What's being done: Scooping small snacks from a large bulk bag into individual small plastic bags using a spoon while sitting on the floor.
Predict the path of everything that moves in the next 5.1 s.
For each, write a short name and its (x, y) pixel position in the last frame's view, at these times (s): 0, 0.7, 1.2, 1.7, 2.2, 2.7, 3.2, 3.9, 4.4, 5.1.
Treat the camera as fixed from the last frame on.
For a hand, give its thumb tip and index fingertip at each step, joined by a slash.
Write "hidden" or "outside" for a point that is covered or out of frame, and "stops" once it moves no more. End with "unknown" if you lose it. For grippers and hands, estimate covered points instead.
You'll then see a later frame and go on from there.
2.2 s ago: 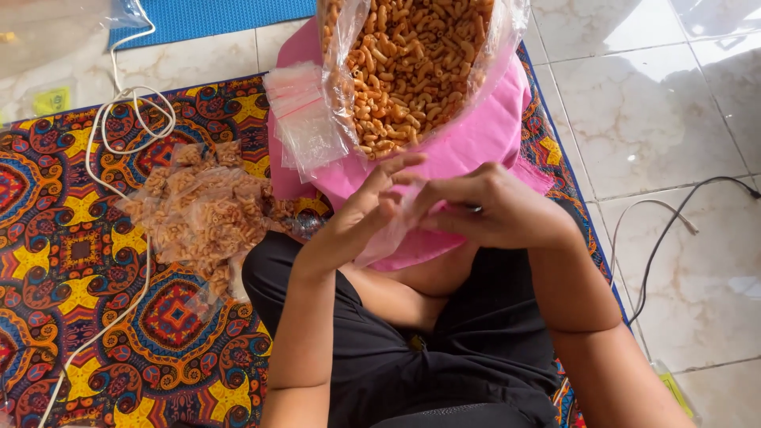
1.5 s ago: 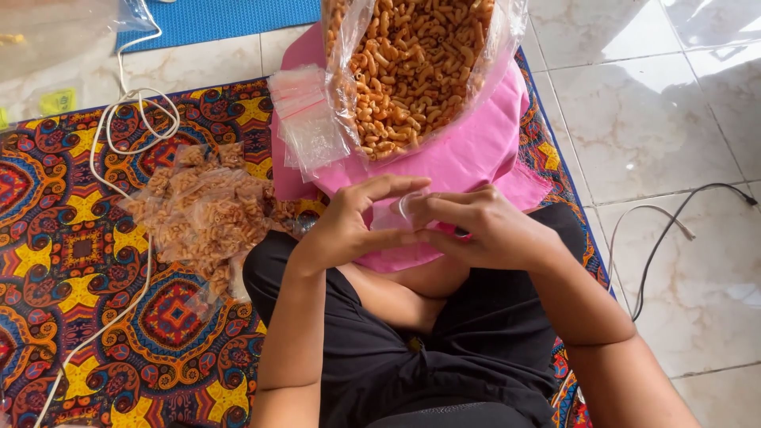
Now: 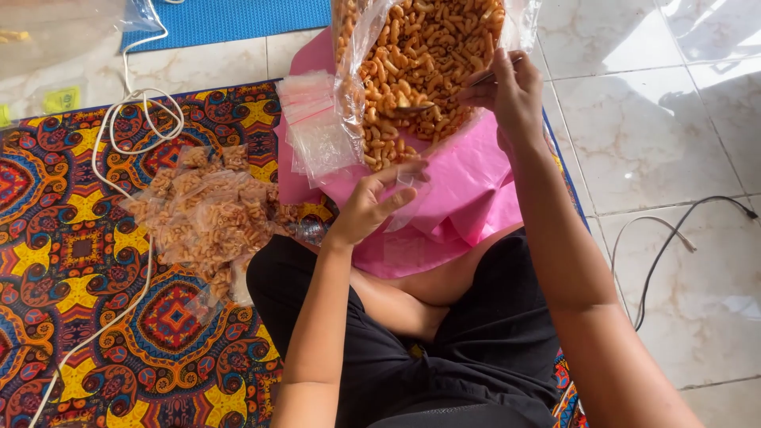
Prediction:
metal spoon: (438, 103) (440, 122) (489, 117) (491, 155) (492, 92) outside (460, 2) (468, 14) (475, 24) (482, 94)
small clear zip bag: (404, 200) (423, 222) (431, 222) (425, 226) (424, 227) (391, 132) (396, 158) (395, 155) (388, 159) (389, 155)
left hand: (417, 198)/(428, 164) (432, 237)/(445, 204) (435, 245)/(448, 210) (431, 246)/(440, 218) (430, 242)/(440, 218) (381, 131)/(385, 86) (391, 154)/(406, 126) (392, 155)/(400, 125) (375, 145)/(395, 126) (373, 149)/(394, 120)
right hand: (502, 52)/(495, 63) (496, 65)/(484, 81) (568, 46)/(539, 65) (403, 144)/(407, 142) (433, 144)/(432, 138) (522, 7)/(515, 8) (462, 42)/(449, 42) (432, 25)/(429, 40) (483, 38)/(477, 47) (526, 81)/(508, 96)

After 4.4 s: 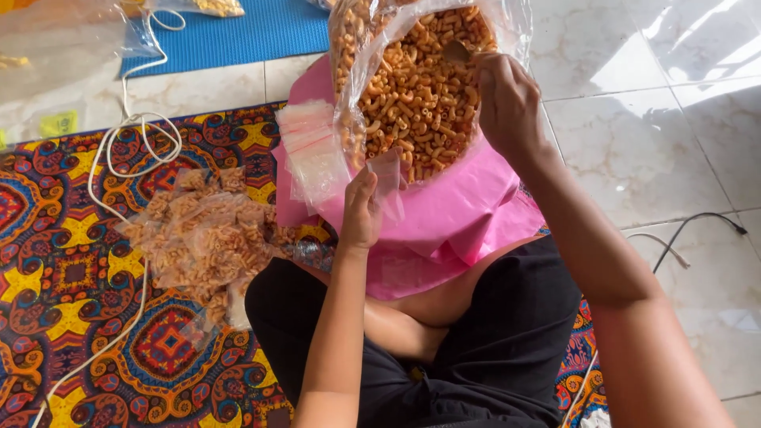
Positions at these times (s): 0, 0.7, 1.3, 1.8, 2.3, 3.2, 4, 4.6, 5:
metal spoon: (471, 55) (480, 124) (457, 121) (483, 96) (411, 133) (440, 117) (477, 88) (424, 104) (437, 140)
small clear zip bag: (386, 185) (387, 183) (386, 175) (390, 149) (397, 151) (366, 151) (388, 141) (383, 140) (359, 140)
left hand: (374, 173)/(393, 153) (372, 178)/(392, 147) (395, 178)/(387, 140) (415, 157)/(391, 110) (424, 155)/(403, 115) (387, 155)/(361, 116) (410, 149)/(383, 103) (403, 143)/(380, 106) (383, 144)/(347, 103)
right hand: (479, 69)/(474, 76) (523, 113)/(505, 126) (515, 117)/(494, 123) (565, 53)/(545, 60) (424, 92)/(415, 102) (483, 98)/(476, 103) (561, 54)/(543, 63) (479, 85)/(467, 90) (494, 98)/(487, 111)

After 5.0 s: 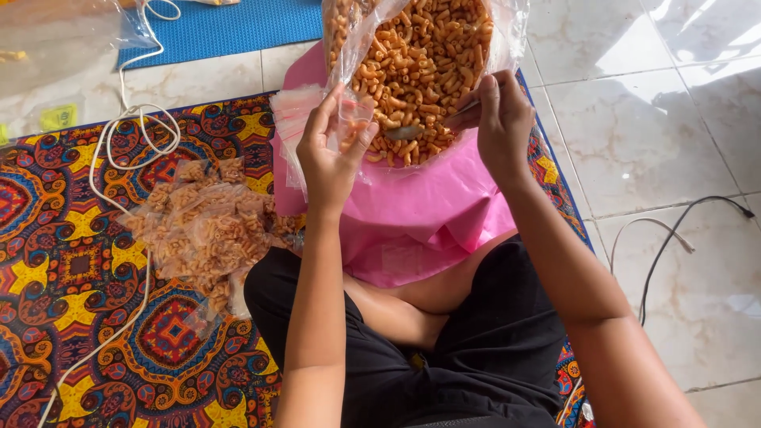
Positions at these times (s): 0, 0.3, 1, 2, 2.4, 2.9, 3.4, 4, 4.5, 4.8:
metal spoon: (430, 124) (425, 114) (468, 76) (418, 110) (464, 99) (431, 112) (457, 101) (407, 142) (417, 128) (470, 134)
small clear zip bag: (352, 124) (352, 125) (382, 131) (391, 145) (390, 148) (392, 150) (393, 148) (399, 158) (395, 159) (387, 151)
left hand: (376, 127)/(339, 86) (374, 127)/(339, 89) (402, 139)/(376, 94) (409, 146)/(385, 96) (407, 152)/(372, 111) (416, 155)/(385, 118) (415, 156)/(383, 117) (419, 159)/(393, 119) (415, 155)/(389, 114) (406, 152)/(375, 110)
right hand: (487, 79)/(480, 93) (480, 87)/(470, 95) (558, 29)/(540, 38) (458, 68)/(443, 76) (526, 43)/(511, 58) (483, 99)/(465, 108) (533, 79)/(514, 88) (416, 118)/(410, 119) (456, 100)/(442, 115) (515, 89)/(495, 111)

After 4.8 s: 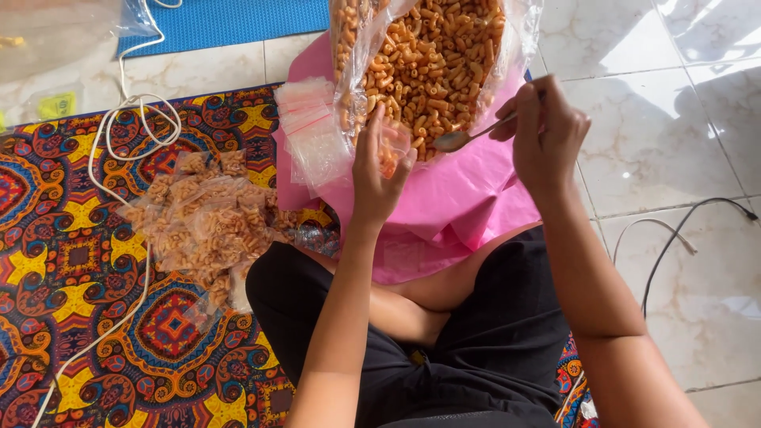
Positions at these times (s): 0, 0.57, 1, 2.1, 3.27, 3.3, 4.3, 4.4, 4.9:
metal spoon: (478, 132) (465, 125) (466, 104) (425, 123) (478, 99) (476, 100) (445, 117) (447, 116) (442, 100)
left hand: (412, 148)/(382, 105) (418, 150)/(388, 116) (422, 158)/(393, 120) (418, 154)/(394, 115) (411, 154)/(382, 109) (410, 154)/(382, 109) (416, 156)/(389, 115) (416, 155)/(391, 114) (418, 157)/(380, 114)
right hand: (525, 87)/(504, 109) (532, 113)/(507, 118) (536, 54)/(509, 59) (475, 93)/(456, 91) (564, 66)/(537, 70) (564, 62)/(537, 67) (505, 89)/(484, 89) (518, 81)/(492, 86) (482, 80)/(472, 90)

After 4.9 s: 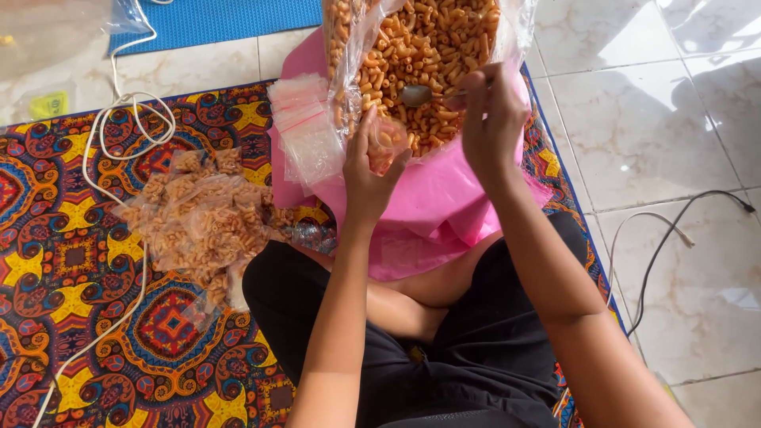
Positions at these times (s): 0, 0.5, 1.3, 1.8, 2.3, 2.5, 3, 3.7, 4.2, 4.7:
metal spoon: (435, 95) (427, 98) (456, 93) (402, 137) (430, 110) (420, 128) (490, 142) (469, 179) (477, 183) (484, 188)
small clear zip bag: (385, 143) (386, 142) (389, 141) (390, 148) (393, 146) (392, 152) (391, 150) (407, 203) (417, 201) (426, 201)
left hand: (413, 153)/(373, 110) (413, 150)/(384, 113) (415, 152)/(381, 111) (417, 150)/(390, 113) (416, 153)/(387, 111) (416, 156)/(387, 115) (380, 154)/(382, 112) (419, 186)/(413, 170) (422, 187)/(416, 171) (416, 185)/(416, 174)
right hand: (475, 74)/(466, 84) (480, 91)/(460, 98) (540, 66)/(519, 73) (426, 134)/(413, 134) (491, 92)/(470, 93) (473, 93)/(456, 98) (592, 92)/(547, 91) (428, 172)/(427, 176) (435, 172)/(438, 177) (442, 173)/(445, 181)

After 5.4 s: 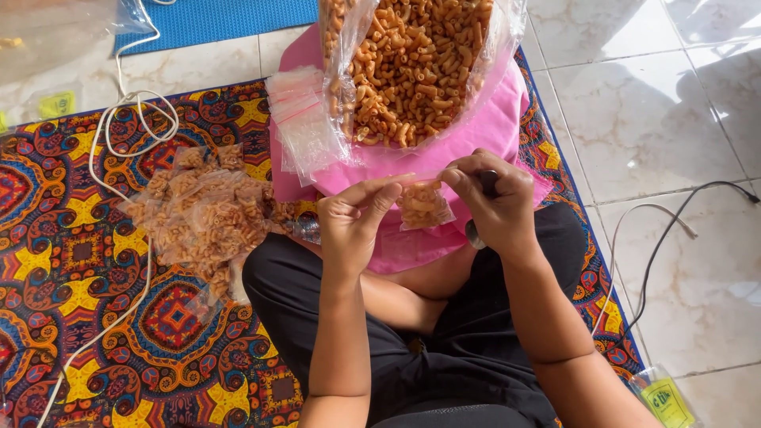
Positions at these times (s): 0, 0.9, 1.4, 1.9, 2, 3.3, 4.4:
metal spoon: (480, 214) (518, 246) (499, 265) (505, 265) (502, 267) (461, 223) (429, 251)
small clear zip bag: (423, 204) (203, 206) hidden hidden hidden hidden hidden
small clear zip bag: hidden (313, 149) (313, 149) (304, 146) (308, 145) (409, 180) (370, 212)
left hand: (400, 187)/(406, 180) (181, 215)/(182, 206) (218, 185)/(204, 177) (281, 129)/(272, 134) (281, 130)/(274, 132) (414, 226)/(412, 217) (400, 232)/(391, 239)
right hand: (443, 172)/(443, 180) (541, 191)/(531, 201) (514, 198)/(501, 221) (521, 199)/(507, 220) (513, 201)/(501, 219) (419, 210)/(421, 209) (406, 234)/(394, 227)

